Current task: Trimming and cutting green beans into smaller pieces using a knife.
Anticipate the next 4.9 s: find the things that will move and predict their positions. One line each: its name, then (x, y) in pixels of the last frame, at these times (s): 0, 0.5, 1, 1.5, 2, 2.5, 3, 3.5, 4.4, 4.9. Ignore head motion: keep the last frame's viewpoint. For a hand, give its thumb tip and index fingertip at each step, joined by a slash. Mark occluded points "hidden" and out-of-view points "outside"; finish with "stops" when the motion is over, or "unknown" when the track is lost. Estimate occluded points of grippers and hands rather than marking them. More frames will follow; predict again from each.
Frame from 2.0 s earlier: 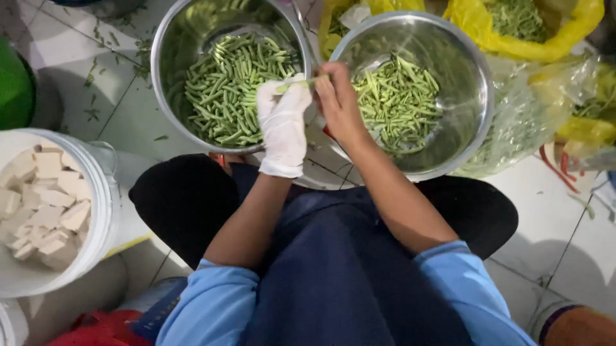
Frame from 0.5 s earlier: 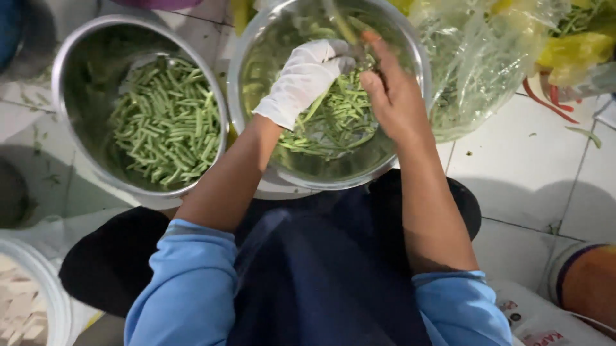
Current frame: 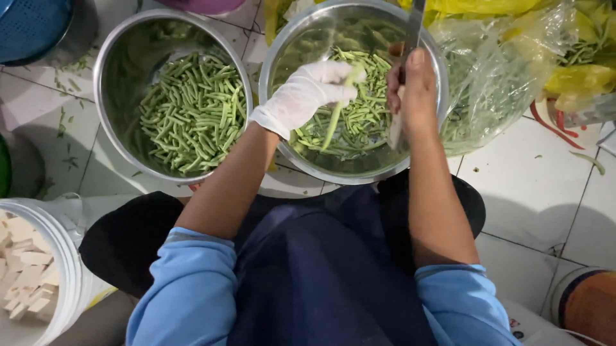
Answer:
knife with white handle: (409, 53) (372, 57) (390, 56) (340, 70) (212, 91) (479, 66) (483, 66) (378, 73) (372, 66) (357, 65)
green bean: (340, 108) (330, 61) (352, 94) (297, 99) hidden hidden hidden hidden hidden hidden
green bean: hidden hidden hidden hidden hidden hidden (390, 84) (341, 102) (330, 74) (319, 84)
left hand: (353, 95)/(365, 77) (327, 56)/(313, 37) (340, 106)/(345, 115) (318, 93)/(310, 89) (190, 117)/(161, 111) (350, 105)/(359, 100) (383, 90)/(383, 88) (349, 108)/(352, 87) (330, 76)/(321, 68) (323, 88)/(318, 72)
right hand: (418, 51)/(389, 52) (377, 84)/(364, 62) (394, 64)/(371, 71) (339, 94)/(340, 57) (205, 89)/(194, 70) (518, 48)/(468, 46) (504, 54)/(463, 84) (374, 84)/(372, 76) (377, 76)/(358, 75) (364, 91)/(369, 47)

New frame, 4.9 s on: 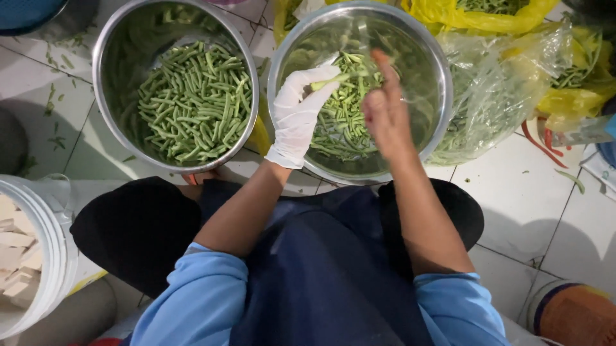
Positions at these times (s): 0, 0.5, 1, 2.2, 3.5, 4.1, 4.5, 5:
knife with white handle: (372, 65) (220, 85) (457, 88) (483, 65) (386, 78) (395, 66) (388, 64) (364, 80)
green bean: hidden hidden hidden hidden (343, 80) (329, 57) (334, 66) (312, 92)
left hand: (336, 85)/(331, 69) (214, 108)/(190, 89) (361, 110)/(366, 101) (368, 105)/(368, 105) (348, 86)/(337, 87) (349, 64)/(343, 60) (352, 63)/(343, 57) (328, 92)/(317, 87)
right hand: (378, 91)/(383, 49) (229, 86)/(220, 83) (481, 59)/(443, 67) (494, 60)/(463, 86) (382, 84)/(386, 59) (403, 65)/(382, 55) (399, 73)/(369, 73) (369, 86)/(363, 66)

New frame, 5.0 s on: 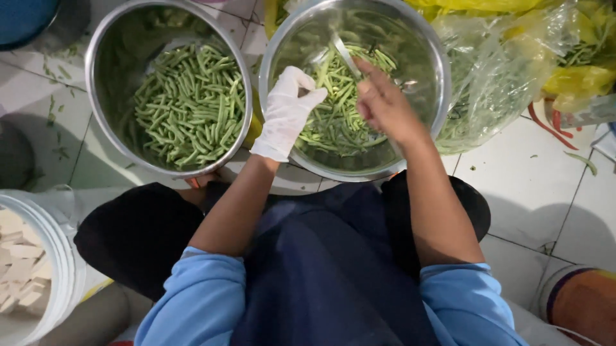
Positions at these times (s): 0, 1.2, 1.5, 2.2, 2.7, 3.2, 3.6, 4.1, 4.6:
knife with white handle: (358, 77) (212, 122) (363, 76) (433, 63) (375, 85) (367, 80) (391, 74) (370, 88) (400, 66)
green bean: hidden hidden hidden hidden (333, 105) (328, 110) (351, 106) (342, 122) (348, 127)
left hand: (323, 91)/(311, 87) (199, 125)/(179, 110) (275, 92)/(269, 104) (341, 94)/(329, 93) (348, 95)/(354, 85) (344, 95)/(350, 96) (357, 100)/(362, 88) (354, 103)/(361, 92) (358, 116)/(363, 103)
right hand: (363, 83)/(356, 62) (194, 121)/(212, 107) (349, 64)/(341, 68) (433, 56)/(414, 60) (380, 92)/(382, 62) (368, 93)/(368, 63) (404, 61)/(381, 81) (372, 97)/(378, 51) (395, 70)/(412, 45)

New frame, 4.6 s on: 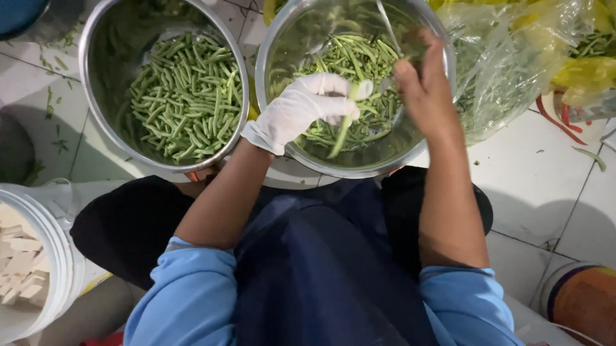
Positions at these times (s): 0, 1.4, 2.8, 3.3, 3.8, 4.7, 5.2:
knife with white handle: (400, 58) (421, 63) (395, 66) (388, 51) (383, 51) (428, 41) (408, 46)
green bean: hidden hidden (361, 62) (356, 68) (331, 52) (339, 46) (349, 55)
left hand: (355, 111)/(360, 97) (270, 94)/(272, 87) (353, 72)/(355, 68) (355, 72)/(354, 72) (332, 49)/(323, 44) (343, 50)/(332, 45) (357, 60)/(350, 52)
right hand: (395, 62)/(413, 35) (424, 40)/(417, 28) (395, 76)/(395, 40) (392, 53)/(383, 55) (389, 63)/(405, 19) (424, 42)/(448, 4) (411, 48)/(393, 51)

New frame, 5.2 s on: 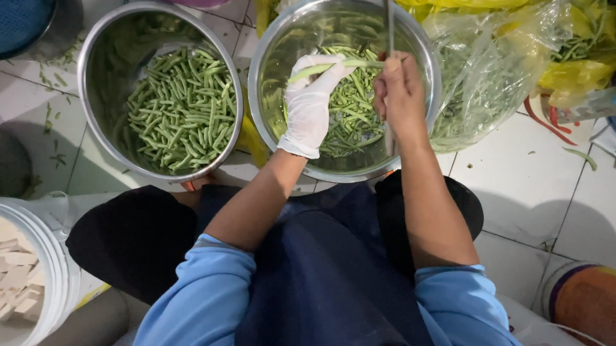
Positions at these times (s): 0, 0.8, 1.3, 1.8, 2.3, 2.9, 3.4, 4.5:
knife with white handle: (390, 56) (334, 72) (314, 81) (236, 92) (393, 63) (387, 70) (386, 67) (382, 53)
green bean: (335, 65) (321, 66) (307, 87) hidden hidden hidden hidden hidden
left hand: (343, 69)/(336, 62) (317, 73)/(318, 66) (305, 89)/(303, 83) (170, 105)/(116, 86) (317, 92)/(319, 87) (325, 90)/(315, 80) (317, 81)/(315, 75) (310, 72)/(305, 56)
right hand: (392, 58)/(377, 60) (346, 88)/(360, 43) (318, 90)/(327, 79) (229, 79)/(211, 78) (378, 69)/(391, 37) (373, 73)/(383, 48) (375, 72)/(380, 45) (386, 53)/(375, 32)

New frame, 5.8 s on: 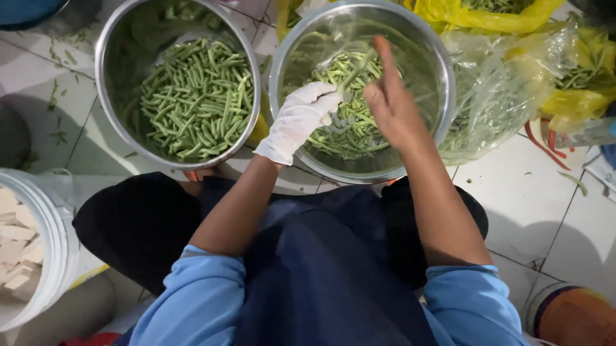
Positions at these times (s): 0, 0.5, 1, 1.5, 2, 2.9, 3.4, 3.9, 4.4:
knife with white handle: (366, 72) (186, 99) (409, 68) (463, 71) (364, 89) (372, 73) (360, 88) (461, 64) (466, 58)
green bean: hidden hidden hidden hidden (341, 92) (349, 80) (344, 99) hidden hidden
left hand: (335, 97)/(339, 90) (194, 121)/(194, 116) (304, 63)/(297, 79) (332, 71)/(330, 81) (344, 94)/(346, 88) (362, 87)/(359, 71) (352, 87)/(355, 84) (342, 57)/(315, 74) (350, 93)/(350, 91)
right hand: (368, 86)/(376, 43) (181, 102)/(189, 99) (413, 41)/(391, 64) (479, 54)/(449, 78) (369, 95)/(366, 65) (382, 70)/(364, 91) (369, 101)/(368, 60) (464, 59)/(466, 30) (465, 65)/(459, 40)

